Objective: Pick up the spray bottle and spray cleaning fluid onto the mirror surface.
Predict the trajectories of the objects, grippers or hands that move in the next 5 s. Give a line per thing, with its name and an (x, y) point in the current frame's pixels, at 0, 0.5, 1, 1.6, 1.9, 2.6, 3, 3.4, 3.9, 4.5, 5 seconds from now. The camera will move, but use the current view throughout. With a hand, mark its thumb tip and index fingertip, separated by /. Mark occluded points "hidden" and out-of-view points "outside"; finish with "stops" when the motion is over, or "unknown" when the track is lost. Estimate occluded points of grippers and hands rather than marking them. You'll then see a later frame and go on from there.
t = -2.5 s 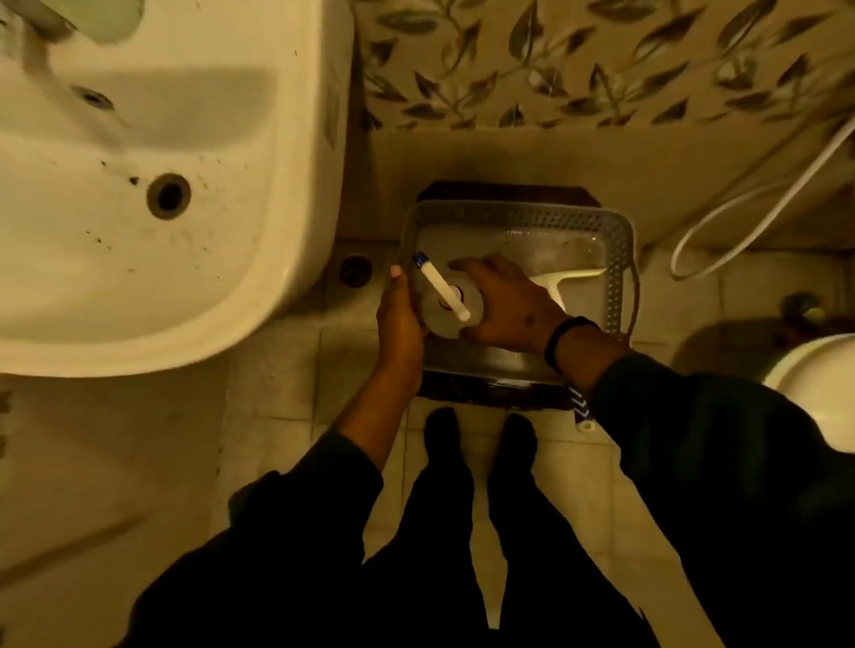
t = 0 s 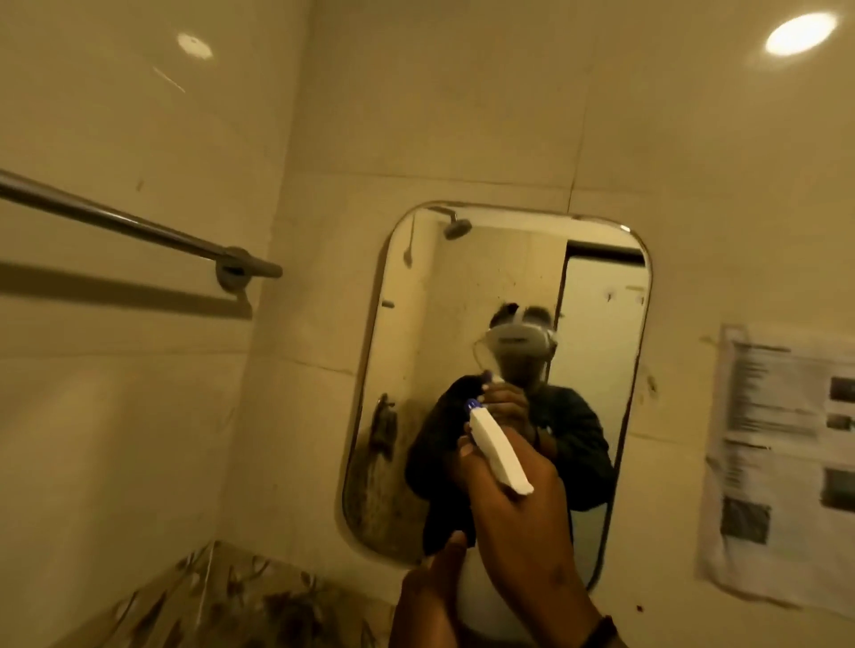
translucent white spray bottle: (489, 568) (471, 452) (431, 397) (435, 365) (447, 343) (499, 347) (539, 353) (571, 363) (633, 385) (634, 410) (613, 408)
right hand: (463, 448)/(454, 446) (452, 314)/(453, 319) (430, 273)/(423, 287) (425, 243)/(421, 270) (435, 226)/(432, 250) (476, 238)/(484, 259) (518, 237)/(522, 253) (562, 258)/(563, 267) (617, 265)/(632, 284) (620, 292)/(641, 307) (593, 290)/(602, 310)

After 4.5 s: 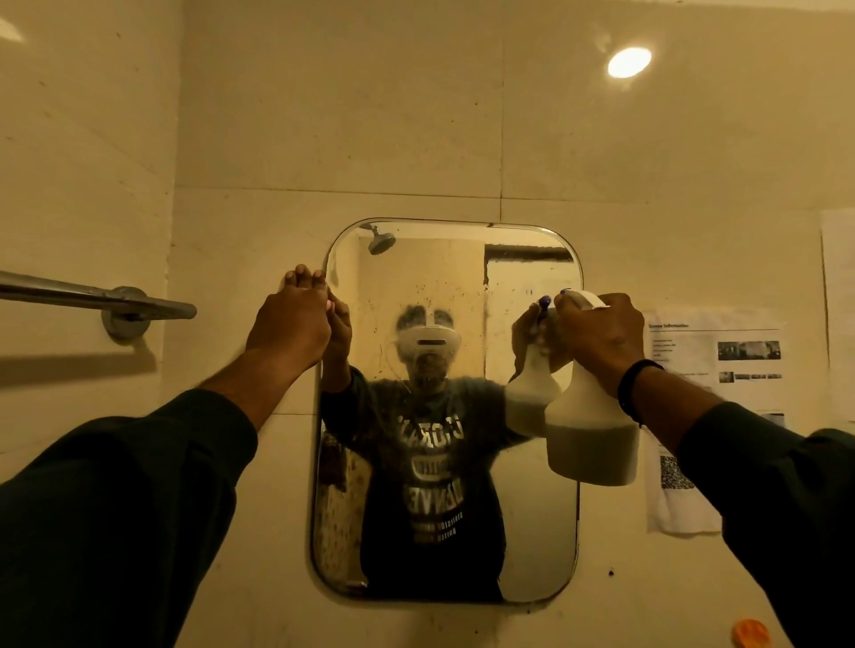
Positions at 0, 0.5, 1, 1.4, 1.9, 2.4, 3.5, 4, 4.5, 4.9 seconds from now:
translucent white spray bottle: (589, 398) (576, 401) (543, 398) (508, 395) (490, 394) (466, 403) (428, 450) (453, 445) (476, 455) (487, 460)
right hand: (563, 292)/(580, 303) (541, 294)/(551, 311) (506, 293)/(521, 304) (465, 294)/(470, 313) (442, 291)/(459, 304) (405, 302)/(418, 320) (373, 342)/(387, 356) (415, 335)/(416, 352) (435, 348)/(436, 360) (450, 350)/(451, 365)

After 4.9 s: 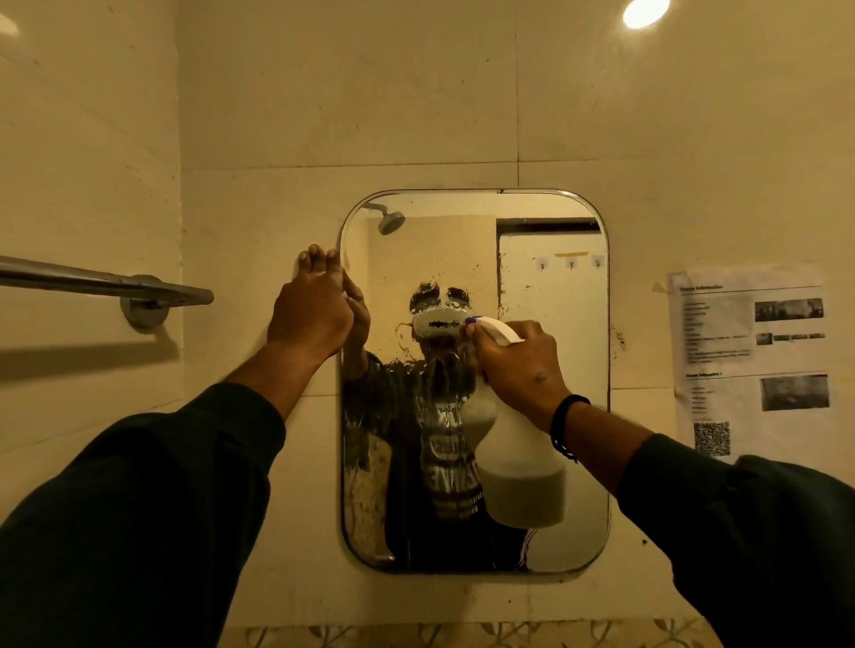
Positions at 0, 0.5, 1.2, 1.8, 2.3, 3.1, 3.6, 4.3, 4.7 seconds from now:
translucent white spray bottle: (516, 433) (540, 437) (568, 413) (616, 426) (645, 467) (599, 483) (559, 483) (511, 500) (492, 521)
right hand: (473, 323)/(474, 339) (502, 324)/(503, 336) (525, 301)/(527, 323) (574, 309)/(575, 327) (588, 344)/(598, 357) (540, 358)/(539, 375) (500, 358)/(500, 368) (448, 374)/(463, 373) (415, 396)/(439, 380)

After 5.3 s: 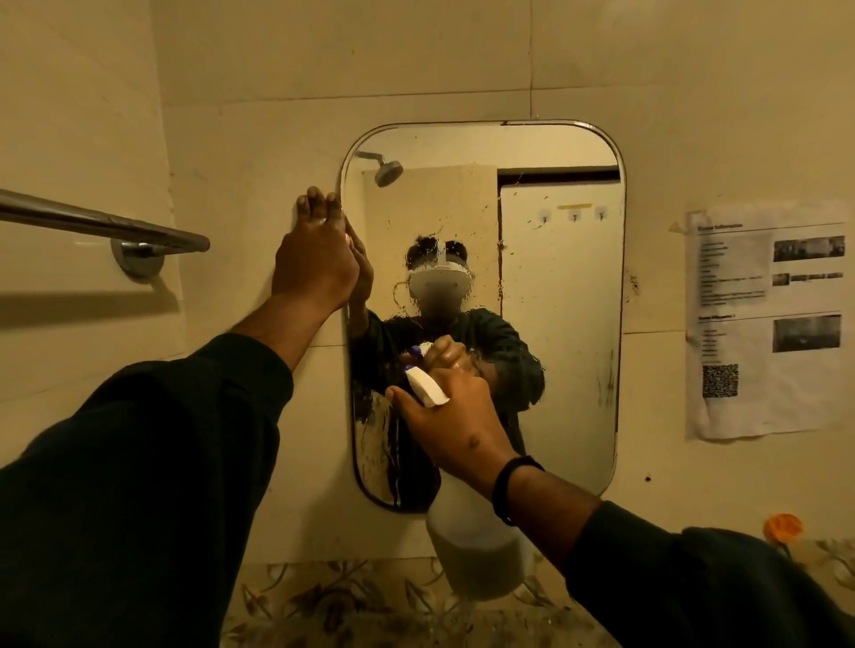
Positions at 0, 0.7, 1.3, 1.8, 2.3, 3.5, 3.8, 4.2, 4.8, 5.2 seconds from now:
translucent white spray bottle: (470, 505) (434, 497) (422, 479) (445, 471) (491, 474) (571, 479) (598, 481) (612, 471) (645, 492) (650, 495)
right hand: (390, 387)/(412, 389) (375, 386)/(394, 371) (370, 370)/(407, 350) (393, 361)/(415, 358) (429, 358)/(455, 342) (522, 362)/(530, 370) (544, 365)/(548, 372) (564, 359)/(571, 363) (605, 367)/(613, 381) (617, 372)/(610, 383)

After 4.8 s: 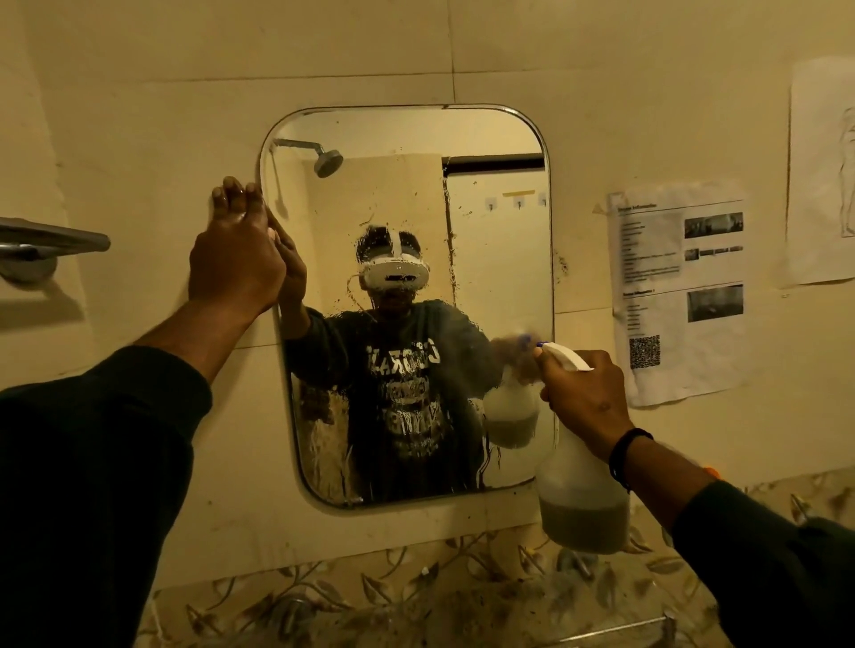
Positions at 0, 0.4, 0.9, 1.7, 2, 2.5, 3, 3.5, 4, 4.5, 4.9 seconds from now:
translucent white spray bottle: (578, 462) (583, 465) (584, 484) (553, 493) (540, 497) (515, 502) (478, 509) (437, 501) (412, 502) (386, 509) (368, 510)
right hand: (538, 347)/(547, 359) (549, 351)/(544, 362) (539, 369)/(534, 382) (503, 379)/(497, 387) (491, 378)/(488, 390) (460, 387)/(460, 401) (423, 394)/(425, 411) (390, 389)/(389, 402) (362, 386)/(369, 407) (352, 388)/(356, 400) (340, 390)/(346, 412)

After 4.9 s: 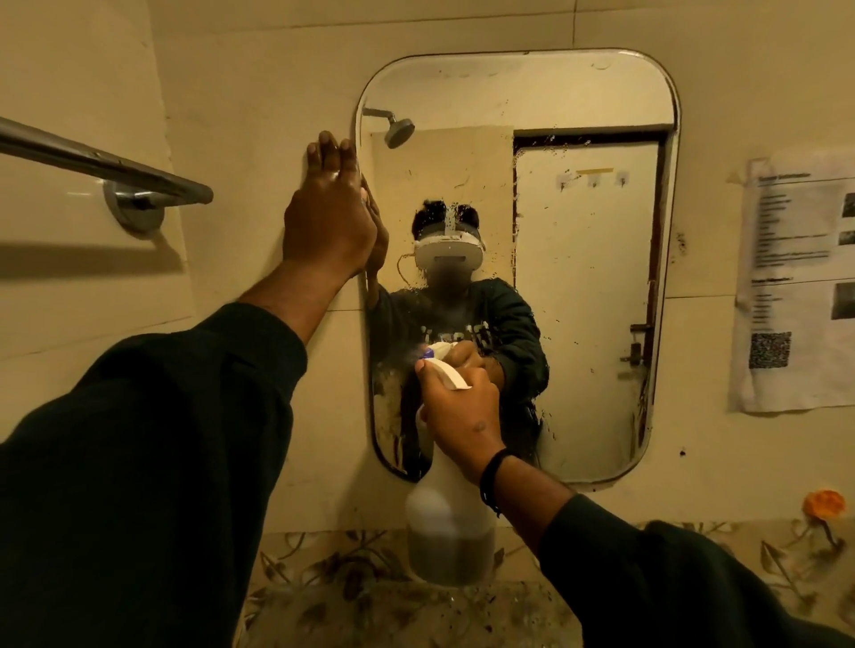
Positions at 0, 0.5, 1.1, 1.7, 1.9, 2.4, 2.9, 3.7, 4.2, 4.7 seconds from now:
translucent white spray bottle: (449, 489) (448, 512) (452, 533) (481, 513) (505, 524) (546, 535) (586, 533) (654, 540) (680, 573) (651, 573)
right hand: (424, 362)/(430, 385) (407, 382)/(417, 400) (391, 400)/(398, 427) (440, 387)/(442, 416) (461, 394)/(469, 412) (496, 403)/(496, 423) (544, 404)/(539, 421) (631, 409)/(620, 418) (633, 429)/(623, 450) (607, 433)/(591, 450)

